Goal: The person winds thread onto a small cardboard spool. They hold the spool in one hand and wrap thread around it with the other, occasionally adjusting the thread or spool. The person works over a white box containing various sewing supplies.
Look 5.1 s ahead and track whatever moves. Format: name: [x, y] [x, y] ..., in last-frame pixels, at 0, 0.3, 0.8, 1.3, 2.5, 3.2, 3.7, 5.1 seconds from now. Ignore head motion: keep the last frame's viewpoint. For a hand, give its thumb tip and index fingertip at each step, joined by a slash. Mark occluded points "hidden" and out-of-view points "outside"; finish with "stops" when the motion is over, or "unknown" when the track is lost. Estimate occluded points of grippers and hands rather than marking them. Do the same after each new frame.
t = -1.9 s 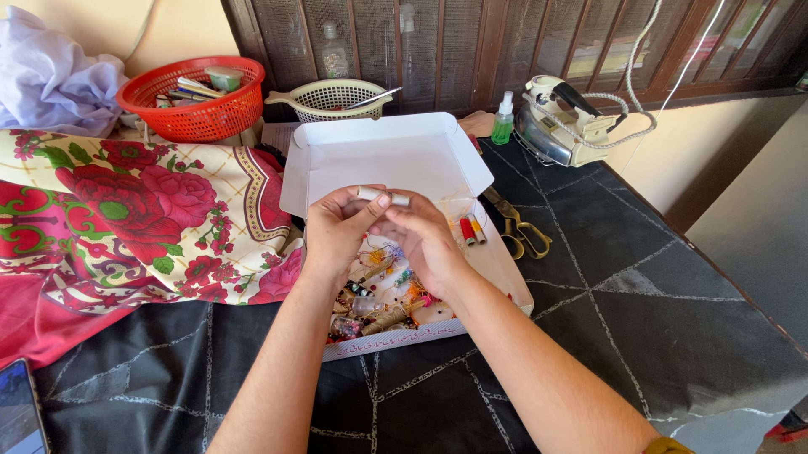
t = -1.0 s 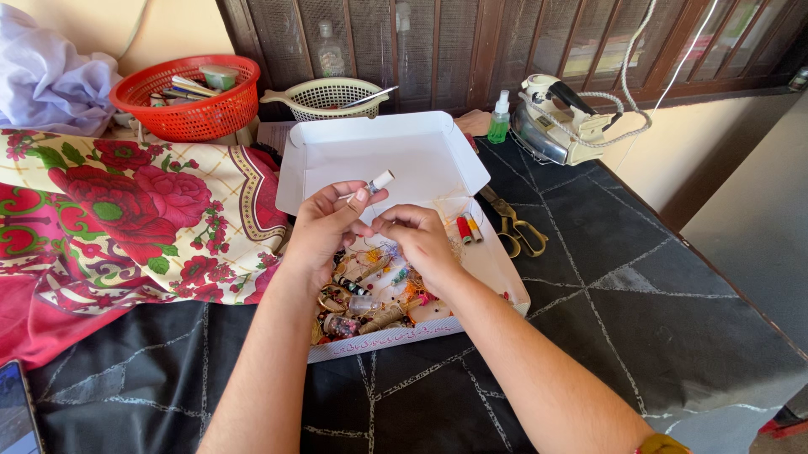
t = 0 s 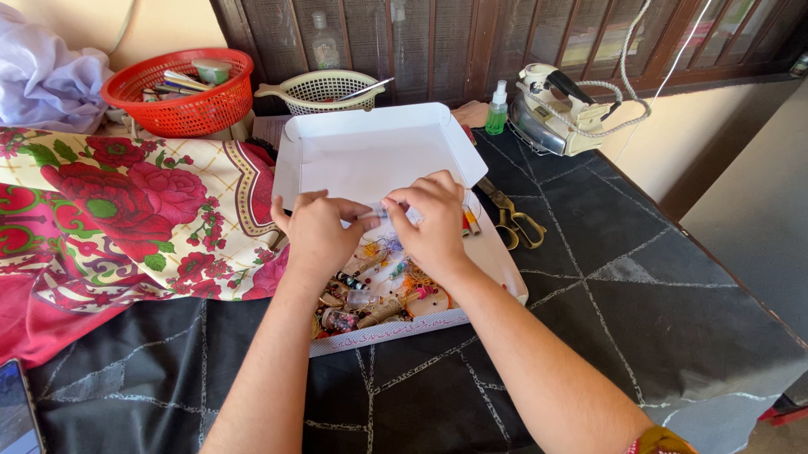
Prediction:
small white cardboard thread spool: [377, 212] [362, 187] [363, 178] [394, 205] [356, 170] [369, 175] [366, 167] [383, 193]
left hand: [378, 222]/[367, 214] [364, 199]/[351, 188] [360, 190]/[357, 181] [383, 217]/[386, 205] [351, 187]/[342, 173] [360, 186]/[357, 175] [357, 181]/[350, 172] [367, 188]/[379, 187]
right hand: [385, 203]/[388, 203] [377, 209]/[380, 212] [376, 214]/[371, 217] [395, 213]/[387, 205] [401, 206]/[396, 204] [424, 188]/[422, 186] [392, 215]/[389, 219] [390, 203]/[381, 205]

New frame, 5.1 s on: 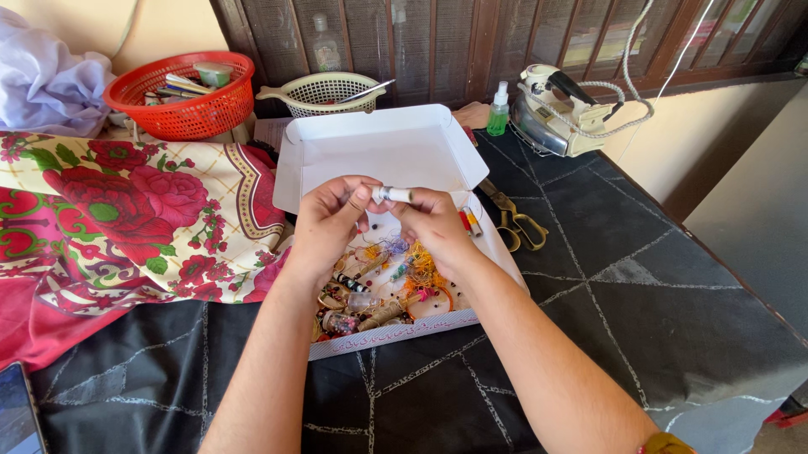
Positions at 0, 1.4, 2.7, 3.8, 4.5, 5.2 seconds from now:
small white cardboard thread spool: [384, 194] [405, 232] [393, 225] [355, 170] [390, 214] [368, 178]
left hand: [367, 190]/[379, 188] [389, 228]/[394, 226] [378, 217]/[386, 221] [334, 175]/[344, 175] [383, 216]/[376, 208] [346, 179]/[361, 179]
right hand: [391, 204]/[381, 206] [409, 180]/[402, 176] [406, 193]/[405, 194] [386, 206]/[379, 204] [407, 187]/[407, 182] [391, 199]/[388, 194]

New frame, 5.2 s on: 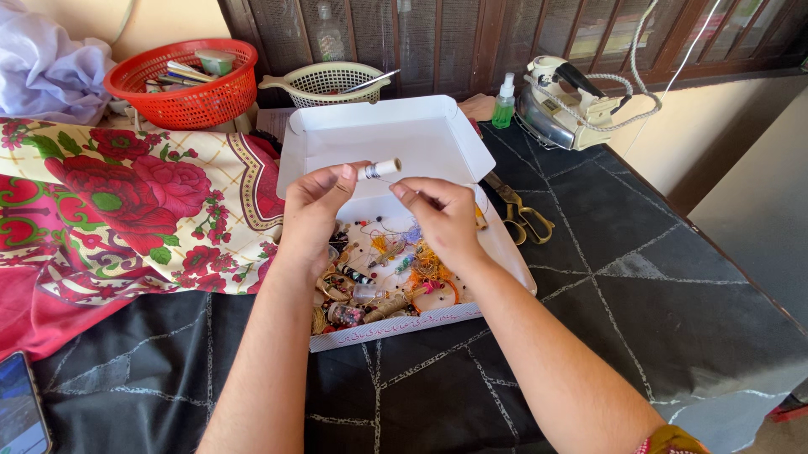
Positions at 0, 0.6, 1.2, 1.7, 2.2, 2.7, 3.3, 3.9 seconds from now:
small white cardboard thread spool: [374, 170] [391, 205] [370, 173] [399, 207] [376, 169] [410, 231] [366, 163] [402, 215]
left hand: [352, 171]/[367, 171] [381, 205]/[372, 201] [346, 164]/[364, 177] [390, 207]/[382, 202] [358, 169]/[361, 169] [399, 222]/[396, 224] [353, 172]/[351, 168] [390, 206]/[394, 201]
right hand: [397, 191]/[394, 187] [403, 189]/[400, 182] [397, 192]/[390, 189] [409, 182]/[408, 176] [385, 203]/[385, 201] [406, 181]/[405, 185] [380, 213]/[375, 214] [412, 189]/[406, 193]

